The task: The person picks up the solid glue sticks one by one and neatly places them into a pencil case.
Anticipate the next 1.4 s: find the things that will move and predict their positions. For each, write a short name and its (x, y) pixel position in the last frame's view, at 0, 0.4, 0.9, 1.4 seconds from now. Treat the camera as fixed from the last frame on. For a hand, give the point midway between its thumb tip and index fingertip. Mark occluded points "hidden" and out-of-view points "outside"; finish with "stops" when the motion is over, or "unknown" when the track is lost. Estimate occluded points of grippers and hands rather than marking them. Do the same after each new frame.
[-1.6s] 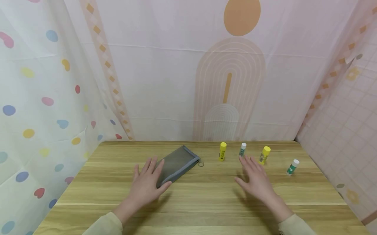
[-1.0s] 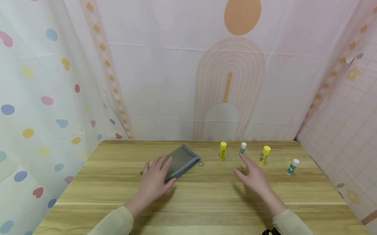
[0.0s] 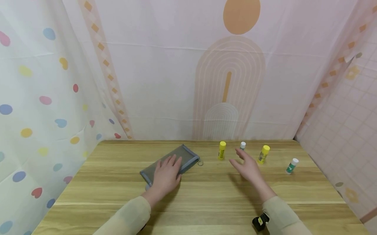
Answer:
right hand: (224, 153) (223, 152) (220, 151) (215, 148)

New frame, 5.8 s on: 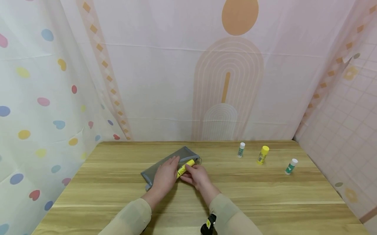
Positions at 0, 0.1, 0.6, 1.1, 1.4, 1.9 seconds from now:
yellow glue stick: (185, 168) (185, 168) (182, 165) (174, 158) stops
right hand: (177, 165) (177, 165) (177, 165) (178, 165) (179, 165) (188, 163)

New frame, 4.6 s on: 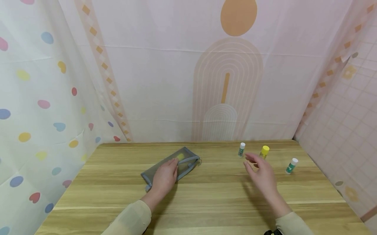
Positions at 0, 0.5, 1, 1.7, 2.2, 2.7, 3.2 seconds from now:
right hand: (236, 158) (243, 158) (253, 155) (258, 151) stops

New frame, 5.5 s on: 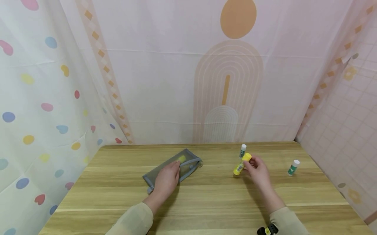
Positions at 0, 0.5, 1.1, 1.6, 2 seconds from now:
thick yellow glue stick: (242, 164) (230, 165) (213, 169) (204, 172) (197, 174)
right hand: (236, 159) (224, 160) (207, 163) (198, 166) (192, 168)

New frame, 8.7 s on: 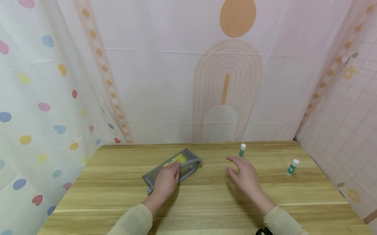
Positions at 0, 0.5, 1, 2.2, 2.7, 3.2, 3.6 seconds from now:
right hand: (218, 162) (229, 159) (238, 153) (239, 149) (236, 148) stops

